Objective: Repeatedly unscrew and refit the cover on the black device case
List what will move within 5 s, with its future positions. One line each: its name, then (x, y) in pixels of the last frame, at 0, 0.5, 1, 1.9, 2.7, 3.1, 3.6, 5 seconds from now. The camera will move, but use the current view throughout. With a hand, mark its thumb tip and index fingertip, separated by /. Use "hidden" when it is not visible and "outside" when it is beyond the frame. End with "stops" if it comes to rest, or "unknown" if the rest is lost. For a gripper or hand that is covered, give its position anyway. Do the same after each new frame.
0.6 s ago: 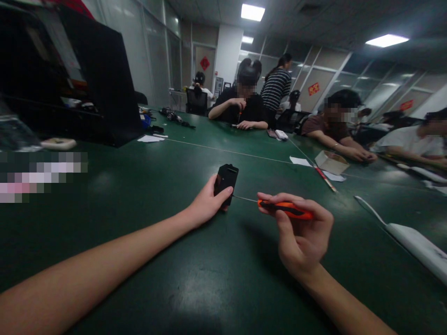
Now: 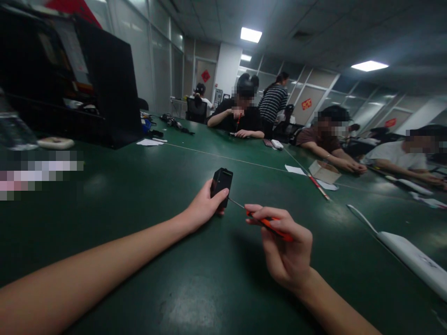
orange and black screwdriver: (262, 221) (256, 228) (259, 215) hidden (243, 232) (245, 234) (247, 222) (245, 226)
left hand: (230, 189)/(225, 187) (226, 187)/(221, 187) (223, 188)/(216, 181) (221, 193)/(213, 175) (223, 195)/(217, 179) (223, 194)/(217, 181) (224, 195)/(220, 186) (226, 202)/(223, 182)
right hand: (265, 233)/(271, 223) (261, 239)/(262, 228) (271, 218)/(270, 210) unknown

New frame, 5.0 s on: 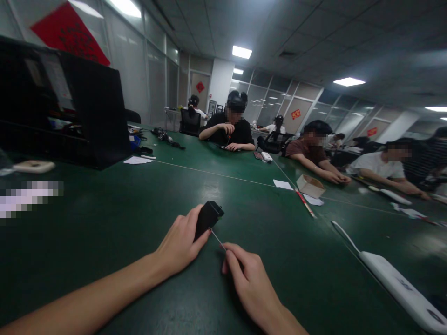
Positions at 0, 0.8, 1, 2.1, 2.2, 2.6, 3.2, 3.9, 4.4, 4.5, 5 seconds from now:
black device case with green circuit board: (206, 221) (216, 244) (216, 248) (210, 251) (210, 250) (214, 254) (210, 254) (214, 261) (212, 259) (212, 259) (230, 242)
black case cover: (211, 222) (215, 241) (216, 244) (211, 248) (211, 246) (215, 252) (212, 249) (215, 256) (186, 204) (187, 206) (192, 209)
orange and black screwdriver: (228, 252) (236, 252) (236, 251) (248, 246) (248, 245) (239, 246) (243, 251) (231, 248) (248, 241) (255, 270) (255, 270)
left hand: (208, 229)/(206, 206) (213, 247)/(210, 230) (214, 255)/(216, 234) (217, 250)/(214, 239) (216, 249)/(214, 238) (215, 271)/(222, 239) (211, 258)/(212, 242) (216, 269)/(220, 245) (183, 198)/(196, 202) (183, 199)/(197, 201) (189, 200)/(204, 202)
right hand: (227, 252)/(218, 243) (224, 262)/(223, 249) (223, 262)/(221, 246) (252, 251)/(233, 243) (250, 253)/(231, 244) (238, 250)/(229, 239) (241, 253)/(234, 243) (230, 249)/(223, 244) (240, 244)/(242, 234) (223, 265)/(228, 238) (230, 252)/(237, 233)

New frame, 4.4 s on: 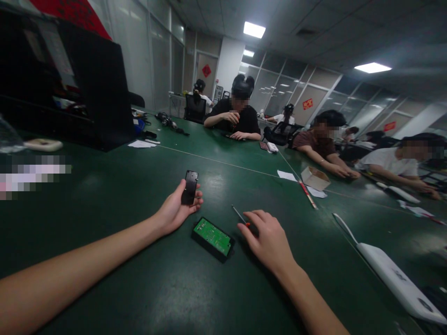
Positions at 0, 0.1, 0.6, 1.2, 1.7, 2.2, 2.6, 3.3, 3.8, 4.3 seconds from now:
black device case with green circuit board: (213, 239) (213, 239) (230, 225) (227, 226) (231, 228) (222, 234) (227, 229) (224, 230) (214, 233) (219, 228)
black case cover: (189, 188) (190, 190) (195, 193) (207, 207) (212, 225) (218, 231) (225, 226) (224, 229) (215, 232) (219, 232)
orange and black screwdriver: (248, 225) (253, 251) stops
left hand: (186, 183)/(199, 187) (186, 183)/(200, 186) (192, 184)/(207, 187) (207, 201)/(220, 200) (220, 237)/(226, 215) (221, 245)/(230, 219) (212, 211)/(223, 211) (213, 220)/(218, 204) (213, 218)/(217, 201) (224, 243)/(227, 229)
right hand: (240, 228)/(242, 220) (223, 246)/(229, 222) (230, 234)/(238, 218) (231, 233)/(237, 206) (223, 239)/(229, 211) (226, 236)/(226, 215) (238, 227)/(234, 216) (231, 234)/(227, 218) (213, 245)/(210, 224) (211, 252)/(213, 225)

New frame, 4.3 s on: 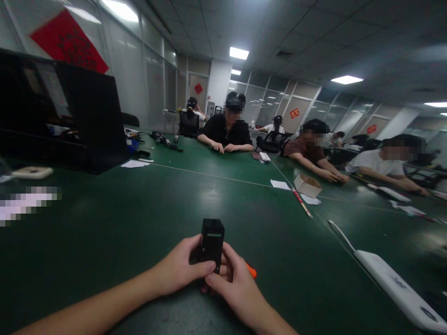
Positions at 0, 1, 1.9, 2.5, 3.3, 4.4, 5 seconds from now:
black device case with green circuit board: (212, 247) (210, 243) (205, 241) (189, 211) (193, 213) (192, 219) (194, 216)
black case cover: (212, 251) (212, 244) (205, 242) (191, 212) (197, 216) (197, 222) (197, 217)
orange and black screwdriver: (247, 268) (247, 268) (233, 258) (223, 252) (222, 249) (223, 262) (225, 257)
left hand: (217, 264)/(220, 248) (216, 277)/(222, 245) (211, 267)/(219, 227) (200, 227)/(194, 214) (199, 229)/(197, 208) (200, 236)/(197, 214) (203, 231)/(199, 219)
right hand: (203, 275)/(206, 244) (207, 263)/(207, 236) (216, 253)/(210, 231) (223, 251)/(221, 256) (219, 250)/(221, 248) (219, 261)/(211, 253) unknown

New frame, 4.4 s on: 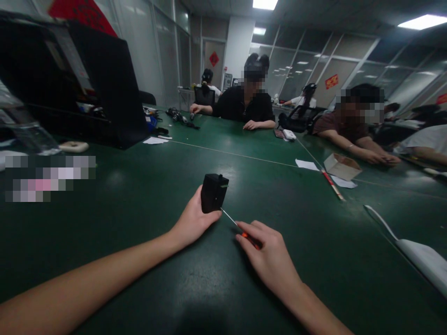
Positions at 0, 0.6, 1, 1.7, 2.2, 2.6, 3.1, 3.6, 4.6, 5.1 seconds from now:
black device case with green circuit board: (213, 194) (215, 191) (217, 192) (224, 201) (219, 194) (219, 194) (218, 195) (220, 194) (223, 196) (233, 210)
black case cover: (218, 196) (217, 192) (222, 195) (228, 205) (225, 196) (225, 197) (224, 197) (226, 196) (228, 198) (232, 213)
orange and black screwdriver: (245, 235) (248, 231) (250, 227) (244, 235) (249, 230) (247, 231) (247, 231) (247, 232) (253, 229) (252, 229)
left hand: (221, 210)/(217, 188) (224, 205)/(219, 194) (220, 212)/(222, 196) (233, 213)/(232, 200) (228, 202)/(226, 195) (229, 202)/(226, 195) (227, 202)/(225, 192) (228, 201)/(224, 194) (231, 203)/(226, 197) (234, 210)/(240, 207)

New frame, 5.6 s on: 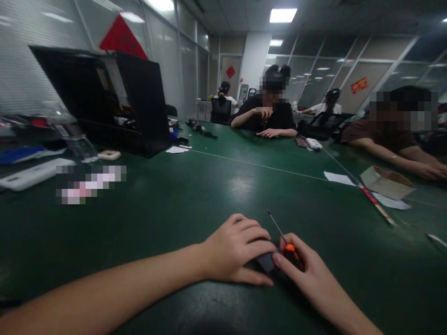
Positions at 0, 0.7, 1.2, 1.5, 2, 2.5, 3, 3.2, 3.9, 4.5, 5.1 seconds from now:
black device case with green circuit board: (264, 259) (246, 239) (246, 240) (246, 241) (246, 241) (246, 242) (248, 253) (247, 253) (252, 257) (251, 258) (245, 256)
black case cover: (265, 258) (247, 235) (248, 236) (248, 236) (247, 237) (247, 238) (248, 249) (247, 249) (253, 253) (250, 236) (223, 199)
orange and black screwdriver: (290, 248) (291, 251) (292, 255) (292, 256) (294, 259) (276, 262) (276, 254) (285, 257) (271, 256) (279, 249) (288, 259)
left hand: (271, 285)/(276, 248) (259, 249)/(250, 232) (259, 244)/(250, 232) (257, 241)/(249, 232) (255, 236)/(250, 229) (254, 235)/(249, 231) (254, 262)/(255, 235) (250, 268)/(250, 237) (258, 266)/(255, 243) (248, 231)/(249, 226) (212, 181)/(235, 199)
right hand: (274, 251)/(280, 256) (307, 267)/(287, 249) (305, 266)/(285, 251) (305, 267)/(284, 250) (308, 271)/(286, 254) (280, 269)/(263, 255) (286, 264)/(271, 249) (294, 268)/(278, 255) (284, 263)/(266, 247) (280, 252)/(271, 244) (249, 280)/(248, 244)

